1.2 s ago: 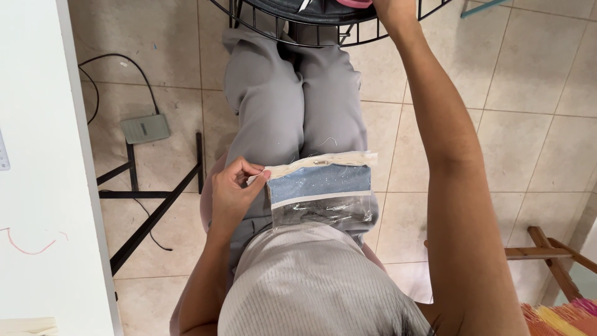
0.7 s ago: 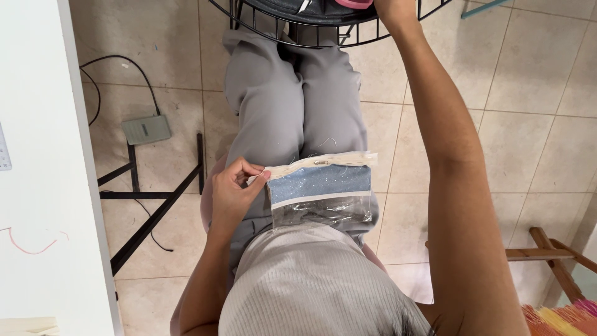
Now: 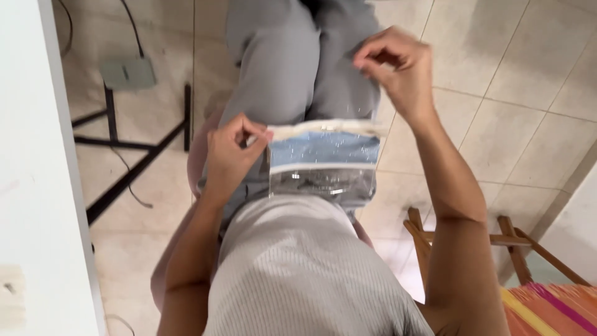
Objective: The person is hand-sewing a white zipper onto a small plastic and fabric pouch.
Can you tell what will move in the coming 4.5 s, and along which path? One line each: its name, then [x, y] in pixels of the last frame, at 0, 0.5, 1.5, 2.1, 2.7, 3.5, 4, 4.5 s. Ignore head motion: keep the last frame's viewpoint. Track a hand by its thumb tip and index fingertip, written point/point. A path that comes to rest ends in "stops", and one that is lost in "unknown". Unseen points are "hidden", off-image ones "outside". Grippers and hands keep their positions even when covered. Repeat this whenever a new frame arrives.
blue glitter and clear plastic zipper pouch: [324, 161] [320, 159] [323, 154] [319, 152] [292, 133] [269, 124] [268, 125] [257, 111]
left hand: [270, 130]/[262, 134] [272, 128]/[263, 133] [270, 130]/[262, 130] [265, 130]/[261, 121] [248, 108]/[239, 93] unknown
right hand: [355, 57]/[358, 57] [300, 134]/[295, 128] [288, 126]/[286, 120] [284, 131]/[291, 125] [286, 104]/[288, 86] [268, 103]/[272, 84] [279, 90]/[280, 72] outside

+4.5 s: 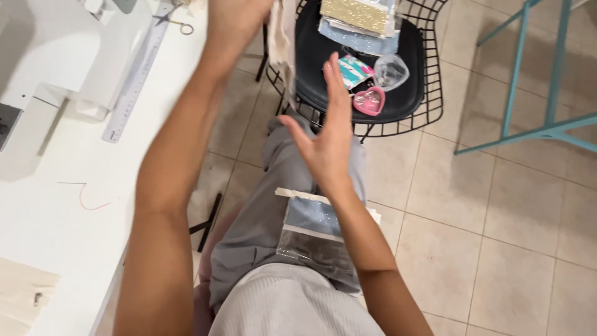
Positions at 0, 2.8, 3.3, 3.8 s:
pale pink glitter and clear plastic zipper pouch: [285, 51] [345, 139] [333, 150] [391, 103]
gold glitter and clear plastic zipper pouch: [279, 42] hidden [287, 75] [335, 108]
right hand: [283, 116]/[325, 64] [392, 154]/[394, 140] [380, 161]/[379, 146] [384, 135]/[398, 119]

